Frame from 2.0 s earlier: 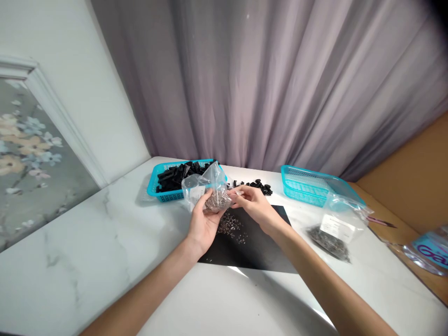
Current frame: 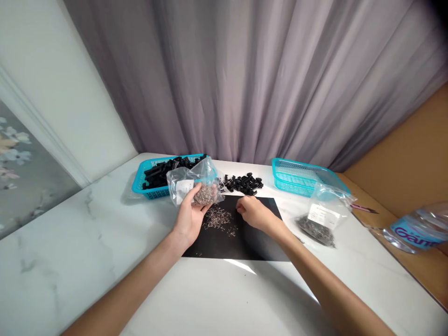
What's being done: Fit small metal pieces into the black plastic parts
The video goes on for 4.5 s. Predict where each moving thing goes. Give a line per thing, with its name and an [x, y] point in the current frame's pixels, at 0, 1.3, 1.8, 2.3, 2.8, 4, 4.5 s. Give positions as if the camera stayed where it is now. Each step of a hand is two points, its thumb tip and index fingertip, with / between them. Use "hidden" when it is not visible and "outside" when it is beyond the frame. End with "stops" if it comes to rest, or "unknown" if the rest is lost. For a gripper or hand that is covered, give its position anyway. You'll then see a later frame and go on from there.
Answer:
clear plastic bag of small metal pieces: [197, 188] [181, 170] [143, 214] [117, 213] [92, 213] stops
left hand: [202, 186]/[205, 183] [171, 174]/[190, 176] [150, 206]/[147, 207] unknown
right hand: [242, 209]/[237, 213] [179, 143]/[178, 149] [153, 172]/[149, 177] [341, 185]/[347, 178] [321, 192]/[331, 182] [213, 208]/[208, 206] [228, 238]/[228, 212]

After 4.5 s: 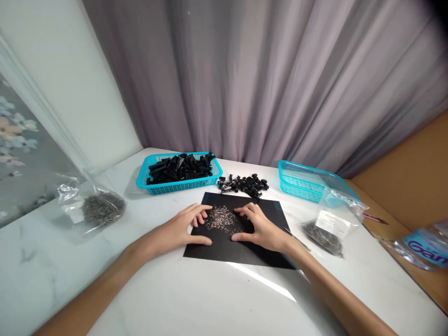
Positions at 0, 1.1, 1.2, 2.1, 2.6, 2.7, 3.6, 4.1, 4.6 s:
clear bag of metal pins with white label: [330, 226] [330, 226] [330, 226] [330, 226] [330, 226] [330, 226] [340, 223] [361, 210] [283, 224]
left hand: [213, 239]/[215, 210] [208, 229]/[206, 215] [212, 228]/[210, 216] [239, 227]/[246, 217] [233, 216]/[239, 209] [239, 217]/[236, 200] [239, 218]/[239, 215] [275, 243]/[269, 208] [272, 257]/[267, 218]
right hand: [233, 239]/[233, 212] [244, 231]/[245, 225] [237, 227]/[239, 223] [261, 208]/[258, 208] [296, 187]/[292, 190] [314, 184]/[310, 186] [342, 184]/[337, 193] [353, 174]/[343, 174] [307, 184]/[298, 190]

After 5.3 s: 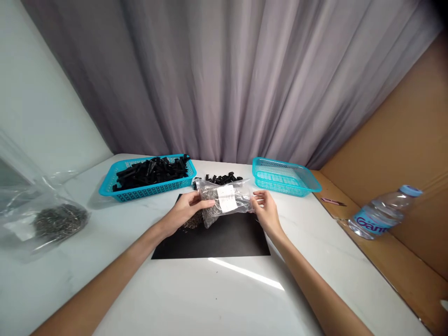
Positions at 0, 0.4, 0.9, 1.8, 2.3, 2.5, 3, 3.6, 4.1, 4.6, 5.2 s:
clear bag of metal pins with white label: [224, 200] [220, 197] [228, 188] [238, 196] [239, 195] [240, 195] [237, 197] [236, 194] stops
left hand: [217, 200]/[218, 195] [216, 190]/[212, 192] [236, 182]/[230, 183] [246, 186]/[236, 185] [247, 186]/[236, 186] [249, 187]/[239, 185] [248, 186]/[236, 188] [245, 185]/[236, 186] [246, 184]/[236, 185] [243, 185]/[237, 181] [244, 182]/[236, 180]
right hand: [251, 196]/[254, 195] [237, 204]/[235, 204] [228, 205]/[224, 209] [242, 212]/[240, 214] [242, 208]/[242, 213] [245, 209]/[239, 212] [245, 211]/[239, 213] [236, 206]/[235, 211] [235, 206]/[232, 207] [234, 206]/[232, 205] [238, 202]/[236, 201]

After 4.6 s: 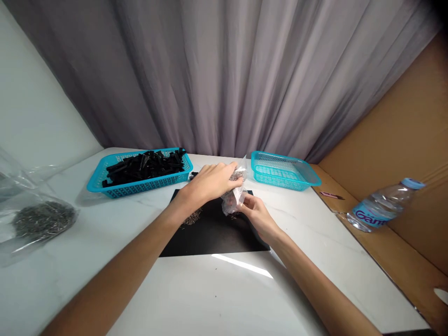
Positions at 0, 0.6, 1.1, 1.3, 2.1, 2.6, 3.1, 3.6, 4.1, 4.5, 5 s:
left hand: [241, 180]/[235, 175] [243, 176]/[235, 174] [245, 180]/[230, 184] [246, 178]/[233, 180] [245, 181]/[233, 182] [250, 185]/[236, 184] [248, 182]/[234, 181] [253, 187]/[238, 183] [245, 190]/[235, 184] stops
right hand: [232, 202]/[230, 201] [236, 198]/[234, 197] [238, 201]/[237, 201] [240, 198]/[241, 201] [236, 199]/[235, 203] [235, 200]/[234, 196] [235, 200]/[235, 191] [236, 201]/[236, 196] [235, 202]/[234, 197] [236, 201]/[235, 190] [235, 203]/[233, 191]

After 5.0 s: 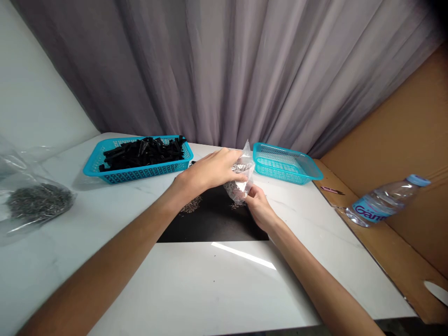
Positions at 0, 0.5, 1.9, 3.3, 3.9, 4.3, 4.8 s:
right hand: [235, 192]/[233, 181] [236, 191]/[234, 183] [236, 189]/[235, 189] [240, 187]/[237, 181] [239, 189]/[235, 185] [238, 189]/[237, 185] [238, 189]/[236, 193]

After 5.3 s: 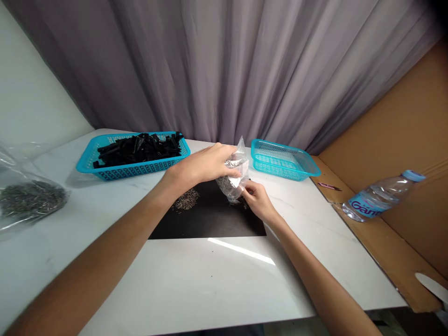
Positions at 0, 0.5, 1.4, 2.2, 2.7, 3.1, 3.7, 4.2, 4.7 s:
right hand: [234, 186]/[239, 197] [233, 190]/[232, 190] [237, 189]/[236, 192] [238, 189]/[235, 186] [239, 185]/[235, 188] [237, 188]/[238, 190] [238, 186]/[238, 187] [235, 190]/[235, 186] [235, 189]/[234, 182]

